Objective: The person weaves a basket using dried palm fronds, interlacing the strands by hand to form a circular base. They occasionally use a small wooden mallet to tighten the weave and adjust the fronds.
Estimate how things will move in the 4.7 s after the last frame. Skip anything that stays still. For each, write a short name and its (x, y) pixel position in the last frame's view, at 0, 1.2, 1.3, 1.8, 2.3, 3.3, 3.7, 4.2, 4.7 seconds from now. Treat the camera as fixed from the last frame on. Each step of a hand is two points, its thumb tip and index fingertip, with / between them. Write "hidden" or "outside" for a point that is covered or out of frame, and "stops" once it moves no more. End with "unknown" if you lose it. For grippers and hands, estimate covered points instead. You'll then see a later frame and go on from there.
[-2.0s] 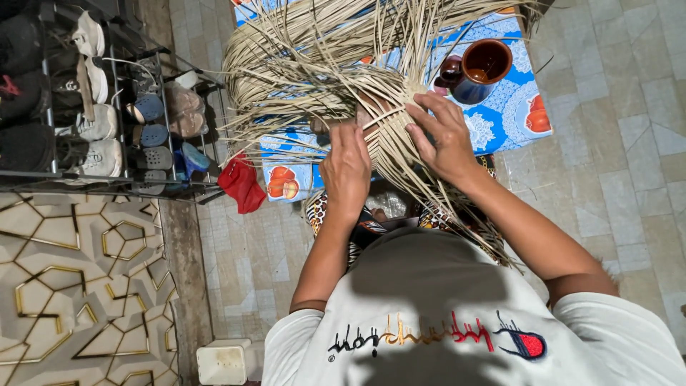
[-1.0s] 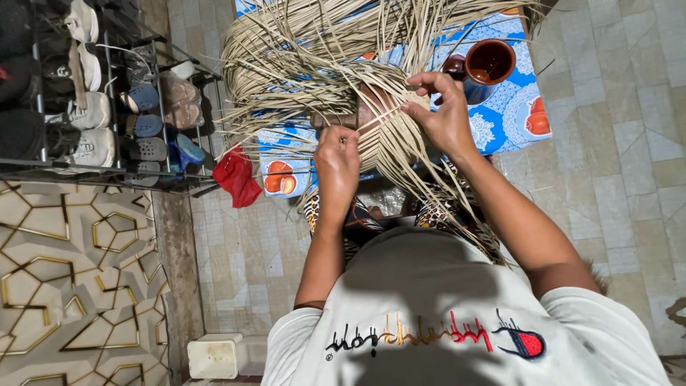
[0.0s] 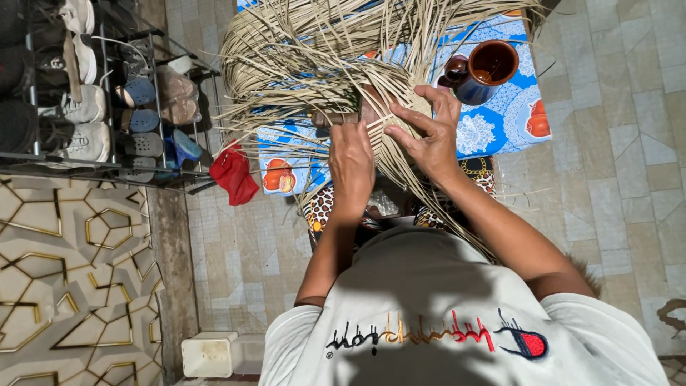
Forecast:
left hand: (360, 126)/(357, 128) (359, 126)/(363, 151) (360, 126)/(364, 152) (359, 127)/(359, 153) stops
right hand: (386, 129)/(393, 105) (435, 140)/(452, 89) (426, 167)/(447, 93) (427, 108)/(408, 89) (361, 95)/(383, 91) (378, 82)/(397, 83) (482, 150)/(483, 160) (547, 165)/(592, 121) (424, 154)/(379, 89)

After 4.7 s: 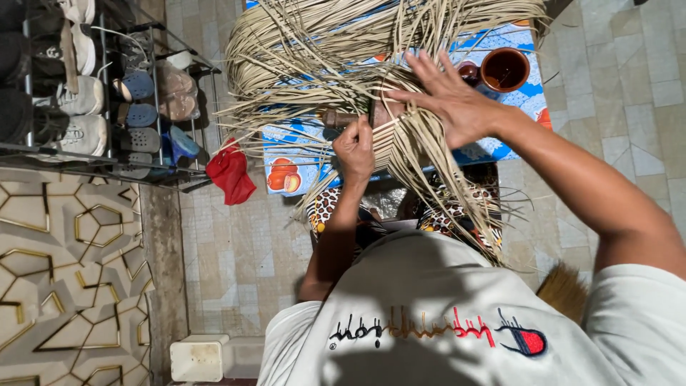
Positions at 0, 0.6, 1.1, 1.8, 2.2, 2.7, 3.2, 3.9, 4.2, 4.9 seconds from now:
partly woven palm basket: (407, 121) (408, 123) (414, 124) (420, 127) (419, 127) (417, 124) (413, 122) stops
left hand: (364, 123)/(362, 149) (365, 124)/(362, 151) (388, 127)/(376, 126) (382, 128)/(404, 122) (393, 132)/(403, 128) (391, 130)/(404, 121) (388, 130)/(398, 125) (385, 129)/(406, 117) stops
right hand: (430, 157)/(387, 90) (400, 124)/(394, 123) (407, 138)/(403, 128) (415, 112)/(413, 111) (398, 105)/(400, 98) (417, 130)/(419, 123) (412, 105)/(410, 106) (402, 89)/(399, 92) (424, 112)/(423, 110) (421, 97)/(416, 94)

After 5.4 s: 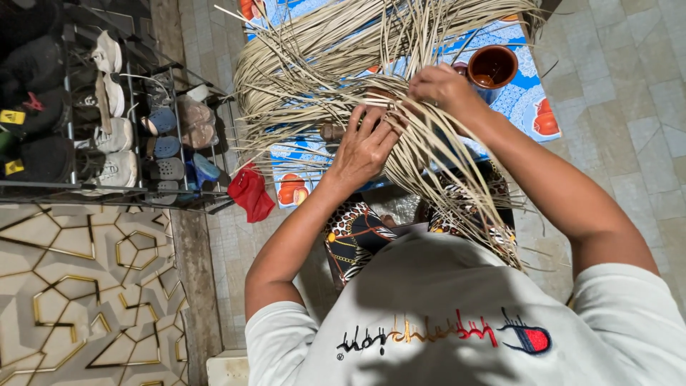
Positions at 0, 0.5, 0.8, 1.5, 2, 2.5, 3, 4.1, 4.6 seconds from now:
left hand: (386, 132)/(402, 121) (382, 130)/(400, 117) (385, 132)/(399, 120) (379, 136)/(404, 117) (387, 133)/(403, 122) (394, 136)/(400, 132) (392, 140)/(412, 124) (390, 141)/(414, 118) (391, 145)/(416, 119)
right hand: (413, 98)/(416, 101) (415, 110)/(412, 110) (423, 123)/(418, 119) (410, 108)/(407, 108) (389, 96)/(385, 88) (443, 129)/(406, 92) (376, 123)/(368, 122) (413, 110)/(409, 116) (409, 107)/(409, 111)

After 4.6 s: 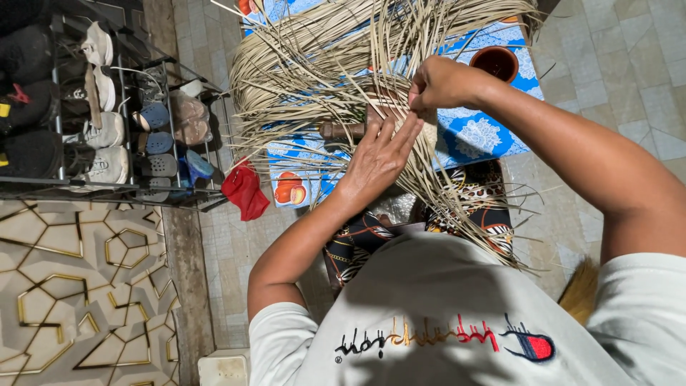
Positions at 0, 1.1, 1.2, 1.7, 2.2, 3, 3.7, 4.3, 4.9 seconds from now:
partly woven palm basket: (405, 125) (404, 126) (404, 126) (406, 124) (407, 140) (392, 127) (390, 128) (403, 128) (403, 125)
left hand: (393, 145)/(419, 119) (380, 152)/(417, 125) (378, 152)/(417, 125) (383, 145)/(419, 121) (399, 145)/(398, 146) (358, 134)/(357, 129) (349, 131)/(352, 154) (356, 130)/(356, 158) (357, 128)/(358, 156)
right hand: (412, 107)/(411, 111) (416, 114)/(418, 111) (413, 112)/(418, 110) outside unknown

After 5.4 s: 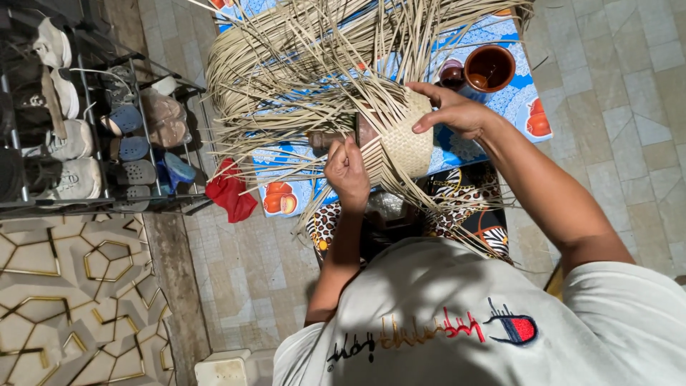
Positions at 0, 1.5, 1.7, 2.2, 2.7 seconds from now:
right hand: (423, 128)/(412, 85) (397, 114)/(404, 74) (415, 138)/(406, 86) (407, 121)/(410, 79) (393, 152)/(409, 94)

